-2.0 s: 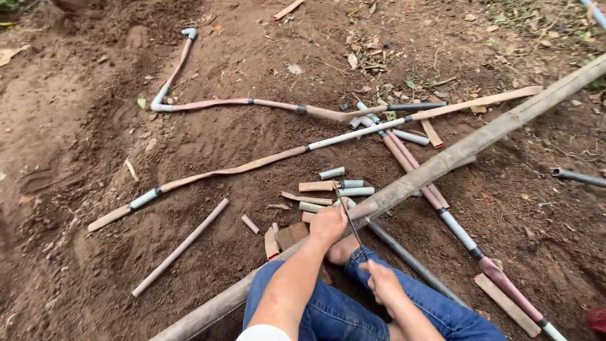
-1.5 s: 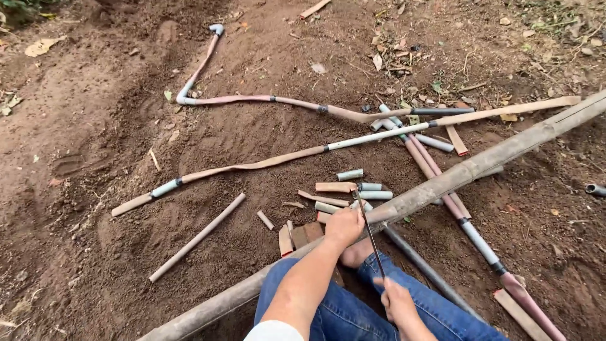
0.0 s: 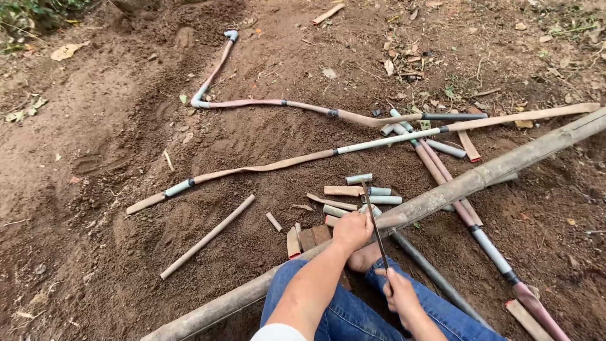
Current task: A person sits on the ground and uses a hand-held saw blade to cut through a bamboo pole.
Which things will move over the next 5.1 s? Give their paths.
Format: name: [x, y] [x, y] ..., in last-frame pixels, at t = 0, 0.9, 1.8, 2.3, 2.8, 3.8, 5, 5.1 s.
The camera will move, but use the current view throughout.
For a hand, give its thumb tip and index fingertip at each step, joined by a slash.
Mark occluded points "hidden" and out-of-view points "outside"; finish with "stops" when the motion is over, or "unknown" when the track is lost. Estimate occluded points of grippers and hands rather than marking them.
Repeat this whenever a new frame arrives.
hand saw blade with black handle: [377, 233] [374, 227] [378, 245] [376, 238] [378, 226] [377, 229] [381, 221] [385, 229]
left hand: [368, 218]/[362, 223] [368, 218]/[362, 220] [367, 218]/[362, 216] [365, 217]/[360, 222] [372, 222]/[367, 219] [373, 228]/[367, 213] [375, 222]/[371, 213] [373, 220]/[373, 216]
right hand: [391, 269]/[376, 273] [389, 268]/[375, 272] [393, 282]/[380, 285] [391, 274]/[378, 278] [392, 260]/[378, 265] [394, 262]/[381, 268] [398, 256]/[386, 263] [402, 272]/[390, 280]

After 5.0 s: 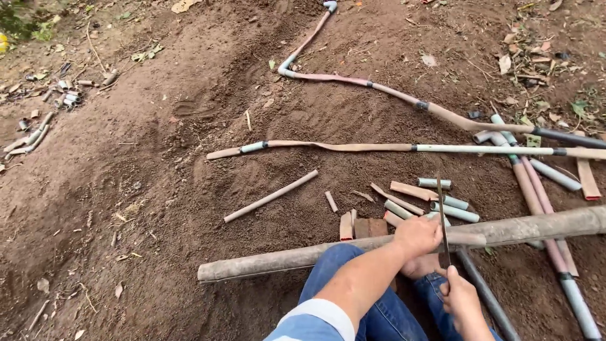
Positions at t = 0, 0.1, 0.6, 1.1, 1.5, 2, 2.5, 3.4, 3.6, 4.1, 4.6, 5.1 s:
hand saw blade with black handle: [443, 227] [445, 236] [440, 229] [432, 229] [435, 245] [439, 257] [437, 262] [438, 232] [435, 247] [518, 219] [520, 223] [498, 260]
short pinkish-grey pipe piece: [453, 238] [452, 236] [449, 238] [440, 243] [442, 234] [446, 230] [444, 233] [442, 240] [442, 234] [429, 207] [441, 212] [436, 210]
left hand: [438, 226]/[435, 216] [436, 224]/[436, 220] [435, 228]/[432, 217] [429, 234]/[429, 224] [431, 224]/[427, 216] [434, 220]/[433, 204] [431, 221]/[429, 212] [431, 229]/[430, 217] [431, 221]/[420, 230] [417, 202]/[416, 215] [437, 207]/[434, 222] [430, 219]/[430, 222]
right hand: [454, 268]/[436, 271] [453, 286]/[436, 289] [451, 274]/[435, 276] [442, 271]/[424, 272] [442, 294]/[422, 293] [446, 308]/[425, 303] [444, 314]/[423, 310] [445, 276]/[425, 277] [440, 297]/[420, 297] [493, 293]/[490, 289] [491, 294]/[494, 286] [503, 304]/[507, 289]

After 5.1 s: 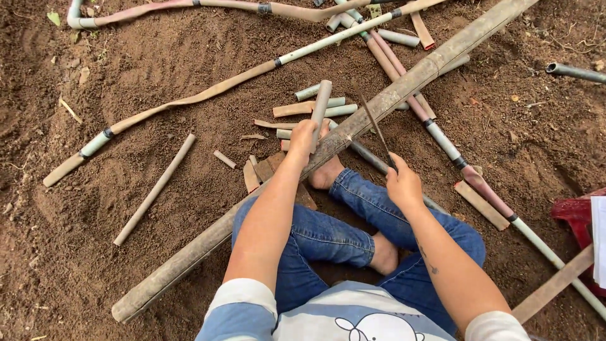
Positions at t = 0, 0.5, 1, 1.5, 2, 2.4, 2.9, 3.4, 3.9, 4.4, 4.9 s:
hand saw blade with black handle: [379, 134] [347, 120] [330, 131] [331, 132] [330, 128] [333, 135] [328, 131] [322, 126] [321, 119] [317, 114] [319, 119]
short pinkish-grey pipe piece: [318, 114] [333, 127] [335, 129] [337, 128] [336, 127] [333, 120] [333, 125] stops
left hand: [317, 125]/[319, 127] [328, 143]/[326, 125] [325, 148]/[323, 131] [321, 128]/[320, 133] [322, 123]/[318, 136] [315, 119]/[313, 131] [317, 122]/[314, 132] stops
right hand: [393, 169]/[393, 154] [371, 176]/[374, 151] [365, 184]/[357, 160] [362, 189]/[355, 163] [360, 187]/[355, 161] [363, 195]/[356, 169] [355, 193]/[350, 161] [348, 188]/[346, 157] [337, 181]/[340, 148] [343, 172]/[339, 142] [344, 171]/[339, 141]

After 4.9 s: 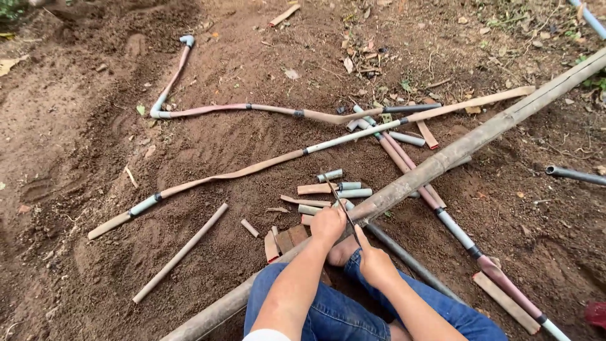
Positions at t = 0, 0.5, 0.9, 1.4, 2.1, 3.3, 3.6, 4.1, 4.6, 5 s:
hand saw blade with black handle: [341, 205] [347, 222] [355, 224] [352, 212] [355, 224] [351, 221] [352, 223] [355, 230] [349, 210] [349, 222]
right hand: [362, 255]/[358, 226] [373, 278]/[369, 247] [375, 289]/[376, 257] [372, 271]/[371, 241] [375, 282]/[375, 251] [373, 277]/[371, 247] [371, 277]/[371, 248] [374, 292]/[375, 258] [368, 264]/[368, 235] [371, 282]/[371, 252]

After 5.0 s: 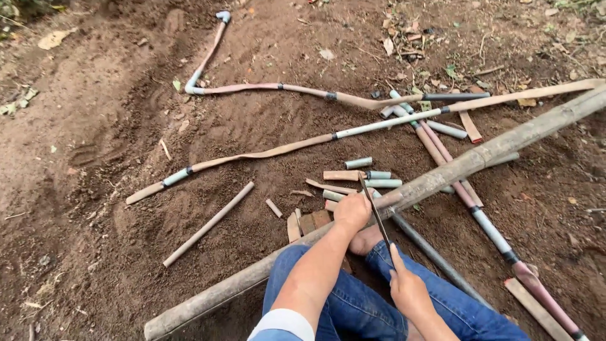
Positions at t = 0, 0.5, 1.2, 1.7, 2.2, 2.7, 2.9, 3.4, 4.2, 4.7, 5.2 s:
hand saw blade with black handle: [376, 214] [380, 218] [382, 220] [379, 219] [378, 215] [380, 223] [374, 202] stops
left hand: [369, 192]/[361, 205] [366, 199]/[362, 206] [369, 204]/[363, 213] stops
right hand: [393, 276]/[395, 246] [393, 280]/[398, 248] [399, 280]/[399, 253] [387, 285]/[394, 253] [384, 284]/[395, 250] [383, 290]/[396, 256] [380, 270]/[390, 236] [380, 273]/[391, 241] [378, 265]/[385, 230] [381, 262]/[386, 237] [386, 244]/[379, 261]

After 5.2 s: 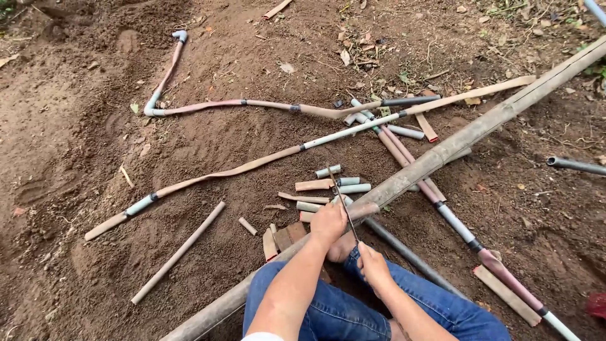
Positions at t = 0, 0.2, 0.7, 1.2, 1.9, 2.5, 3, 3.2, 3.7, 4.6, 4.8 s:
hand saw blade with black handle: [344, 207] [349, 217] [348, 212] [348, 208] [351, 212] [357, 227] [355, 224] [357, 223] [360, 235] [352, 217] [363, 226]
left hand: [342, 208]/[337, 201] [342, 203]/[339, 207] [343, 210]/[338, 216] [345, 210]/[340, 214] [346, 211]/[338, 197] [345, 209]/[340, 211] [346, 213]/[341, 207] [348, 213]/[343, 206] [344, 202]/[339, 217] [345, 208]/[341, 214] [347, 206]/[346, 203]
right hand: [362, 244]/[358, 262] [369, 257]/[356, 268] [368, 252]/[355, 265] [368, 244]/[356, 257] [370, 256]/[357, 265] [378, 272]/[366, 283] [377, 264]/[363, 280] [379, 263]/[366, 280] [383, 284]/[374, 300] [374, 258]/[365, 276] [379, 273]/[371, 288]

